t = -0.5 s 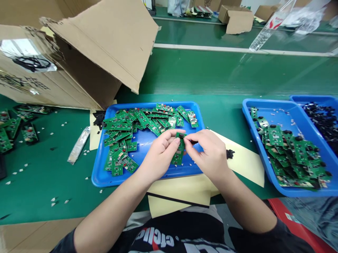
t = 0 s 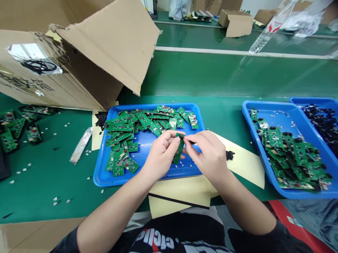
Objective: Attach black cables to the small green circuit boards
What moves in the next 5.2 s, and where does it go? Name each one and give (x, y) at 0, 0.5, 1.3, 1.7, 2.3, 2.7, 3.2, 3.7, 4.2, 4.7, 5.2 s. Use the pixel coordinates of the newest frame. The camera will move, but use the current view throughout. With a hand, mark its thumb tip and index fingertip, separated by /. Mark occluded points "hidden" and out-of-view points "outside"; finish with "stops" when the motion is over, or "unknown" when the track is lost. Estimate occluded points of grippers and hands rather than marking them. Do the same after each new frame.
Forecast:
small green circuit board: (178, 148) (179, 145) (169, 142) (184, 139) (166, 131) (175, 137) (180, 139) (188, 144) (185, 148) (185, 156) (183, 141)
thin black cable strip: (191, 143) (184, 138) (213, 144) (216, 149) (180, 141) (201, 141) (190, 145) (208, 150) (207, 150) (191, 152) (207, 139)
left hand: (183, 138)/(186, 137) (184, 138)/(183, 145) (179, 142)/(183, 134) (185, 147)/(191, 128) (172, 139)/(169, 122) (178, 145)/(178, 129) (182, 147)/(183, 134) (189, 154)/(191, 138) (181, 144)/(195, 138) (190, 152)/(185, 170) (183, 146)/(188, 134)
right hand: (188, 140)/(185, 143) (197, 139)/(184, 139) (305, 135)/(320, 119) (196, 144)/(190, 143) (192, 155)/(186, 147) (258, 147)/(256, 134) (189, 148)/(184, 147) (191, 147)/(188, 146) (192, 145)/(189, 149) (194, 147)/(190, 154) (293, 141)/(313, 124)

